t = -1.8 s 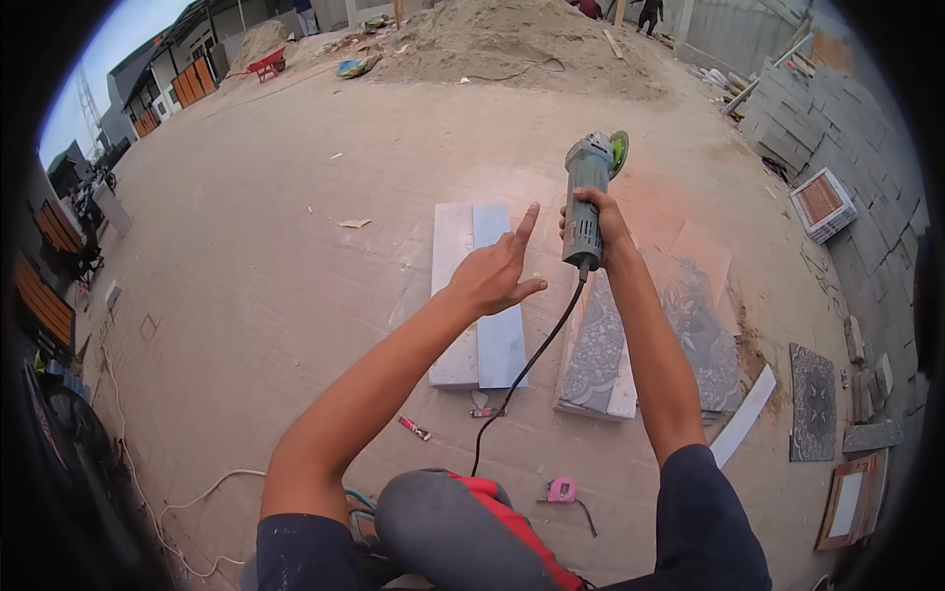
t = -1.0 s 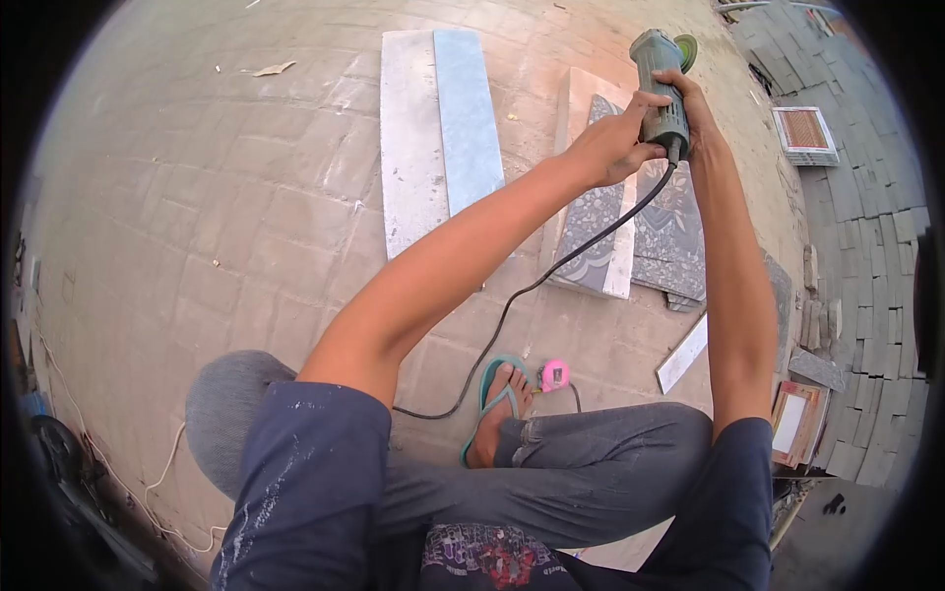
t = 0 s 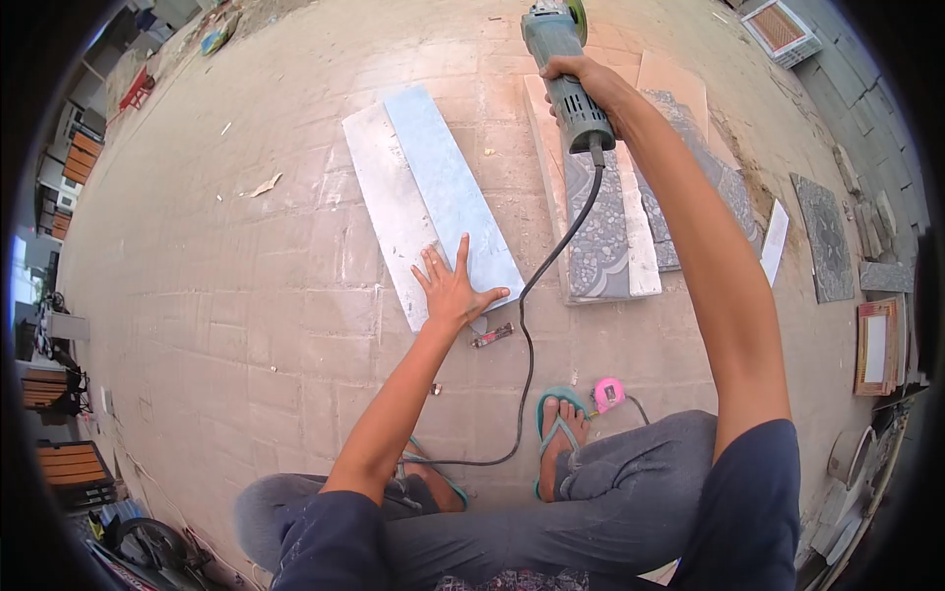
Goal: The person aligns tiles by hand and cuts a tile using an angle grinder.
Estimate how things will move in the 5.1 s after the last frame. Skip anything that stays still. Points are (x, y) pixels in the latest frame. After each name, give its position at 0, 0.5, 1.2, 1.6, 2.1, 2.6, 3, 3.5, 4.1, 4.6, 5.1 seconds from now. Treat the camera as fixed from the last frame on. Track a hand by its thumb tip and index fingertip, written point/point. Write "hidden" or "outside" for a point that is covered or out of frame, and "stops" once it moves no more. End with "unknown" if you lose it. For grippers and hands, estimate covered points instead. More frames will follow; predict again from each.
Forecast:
teal angle grinder with green disc: (565, 74) (575, 71) (571, 69) (565, 67) (548, 82) (544, 96) (542, 108) (537, 107) (494, 69) (514, 84) (521, 92)
left hand: (508, 292)/(462, 233) (510, 308)/(465, 250) (505, 293)/(456, 241) (497, 284)/(458, 239) (464, 259)/(452, 220) unknown
right hand: (542, 72)/(550, 85) (558, 74)/(562, 84) (551, 70)/(557, 81) (542, 65)/(546, 76) (511, 50)/(516, 68) unknown

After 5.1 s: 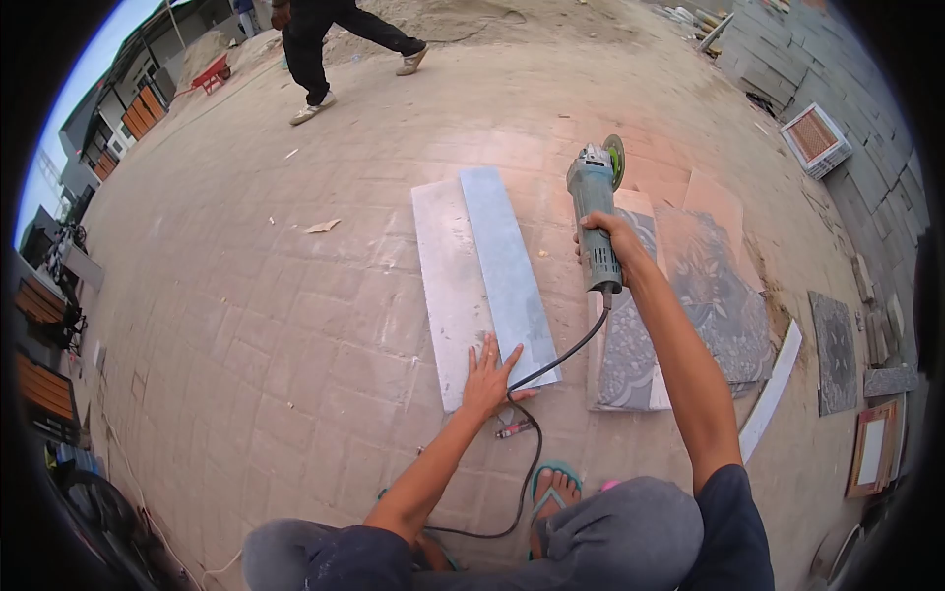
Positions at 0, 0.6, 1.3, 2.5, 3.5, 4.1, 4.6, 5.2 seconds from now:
teal angle grinder with green disc: (595, 216) (627, 232) (627, 240) (606, 247) (567, 229) (482, 183) stops
left hand: (533, 388)/(517, 339) (545, 288)/(498, 259) (543, 296)/(503, 264) (529, 289)/(497, 269) (531, 300)/(516, 252) (499, 271)/(489, 242) stops
right hand: (584, 221)/(581, 228) (619, 237)/(613, 248) (619, 248)/(613, 259) (596, 252)/(589, 266) (554, 234)/(554, 243) (472, 188)/(481, 197) (467, 181)/(476, 191) (468, 180)/(475, 190)

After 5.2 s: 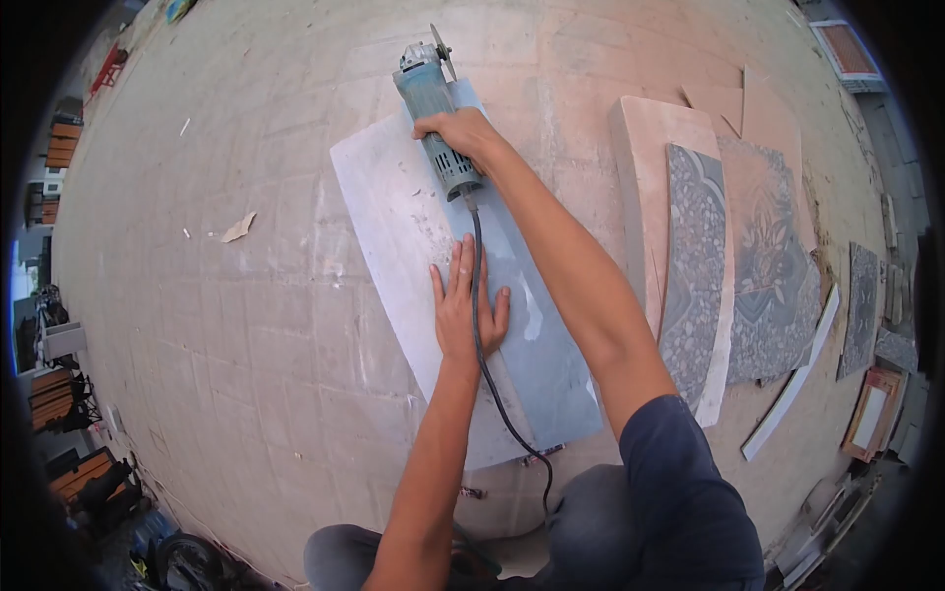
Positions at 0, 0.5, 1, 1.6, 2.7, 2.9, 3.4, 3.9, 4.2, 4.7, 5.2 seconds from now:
teal angle grinder with green disc: (434, 118) (435, 122) (434, 121) (435, 125) (446, 151) (449, 158) (454, 170) (457, 175) (457, 175) (693, 325) (735, 545)
right hand: (416, 133)/(434, 140) (413, 133)/(431, 138) (413, 134)/(430, 138) (414, 134)/(432, 137) (421, 151)/(440, 153) (424, 160)/(443, 163) (428, 169)/(447, 168) (434, 180)/(450, 175) (434, 174)/(450, 175) (663, 252)/(642, 247) (723, 429)/(705, 409)

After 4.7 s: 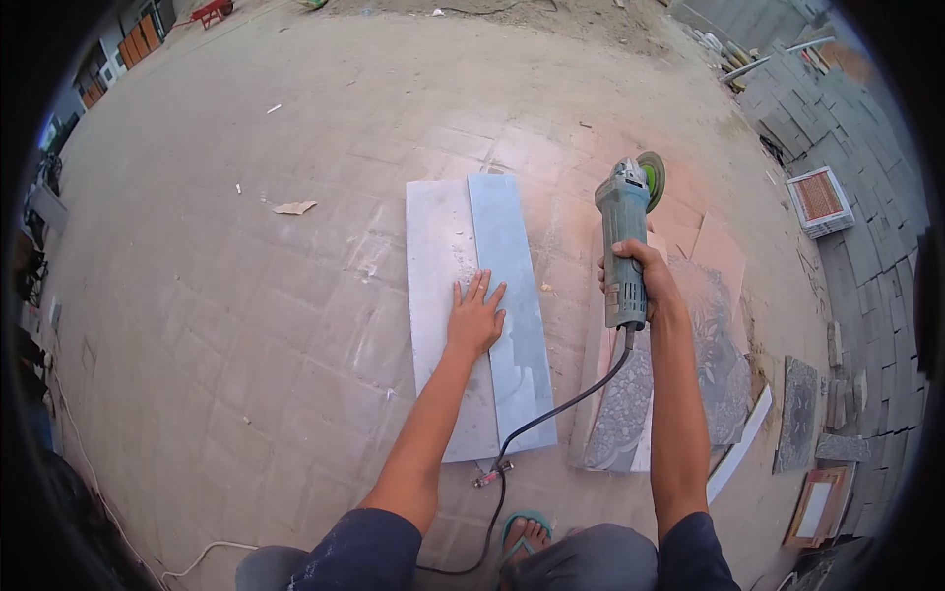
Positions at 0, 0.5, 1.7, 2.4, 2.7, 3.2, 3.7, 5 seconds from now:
teal angle grinder with green disc: (626, 239) (684, 372) (721, 478) (681, 511) (680, 512) (680, 566) (670, 585) (670, 585)
light blue tile strip: (512, 303) (512, 303) (519, 324) (464, 340) (455, 333) (445, 313) (473, 329) (494, 328)
left hand: (502, 312)/(503, 280) (631, 440)/(644, 382) (517, 325)/(499, 325) (449, 331)/(444, 332) (432, 331)/(430, 334) (430, 310)/(430, 318) (442, 340)/(432, 341) (518, 359)/(469, 332)
right hand: (616, 245)/(605, 256) (659, 355)/(645, 357) (696, 478)/(714, 487) (648, 509)/(660, 523) (648, 506)/(661, 522) (651, 561)/(657, 578) (631, 514)/(649, 519) (627, 582)/outside

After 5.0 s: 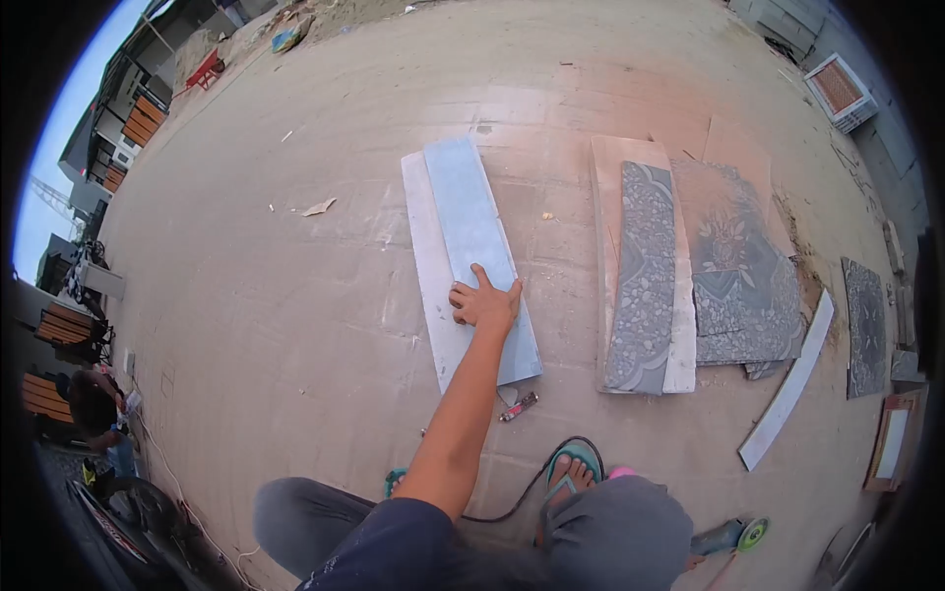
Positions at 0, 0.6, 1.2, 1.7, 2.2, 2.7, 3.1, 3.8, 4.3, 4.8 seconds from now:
long white tile strip: (794, 381) (803, 366) (824, 379) (653, 215) (345, 225) (436, 263) (462, 262) (466, 262) (489, 260) (470, 256)
left hand: (517, 282)/(467, 266) (413, 271)/(388, 241) (271, 287)/(257, 279) (626, 129)/(648, 180) (329, 227)/(379, 218) (405, 245)/(422, 260) (435, 239)/(442, 252) (447, 238)/(434, 261) (428, 214)/(404, 222) (440, 194)/(412, 186)
right hand: (690, 536)/(706, 553) (767, 405)/(790, 423) (830, 387)/(818, 393) (637, 345)/(714, 290) (414, 367)/(384, 318) (475, 366)/(497, 335) (486, 336)/(502, 318) (491, 332)/(503, 315) (475, 358)/(522, 314) (472, 367)/(508, 318)

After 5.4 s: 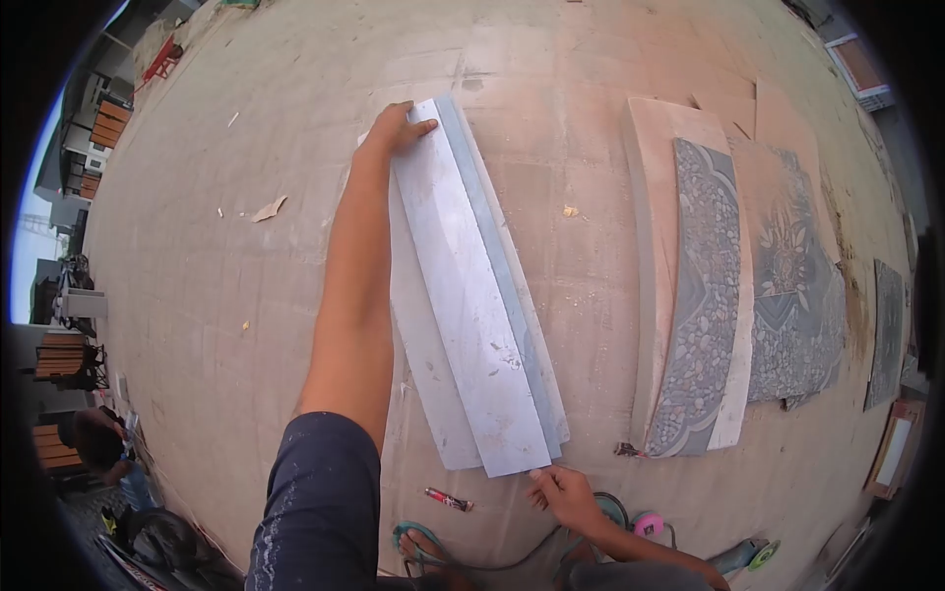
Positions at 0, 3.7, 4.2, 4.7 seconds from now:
long white tile strip: (465, 288) (466, 331) stops
left hand: (434, 123)/(404, 100) (447, 118)/(421, 104) stops
right hand: (535, 473)/(531, 485) (482, 475)/(511, 437) (490, 470)/(515, 441) (495, 470)/(518, 442)

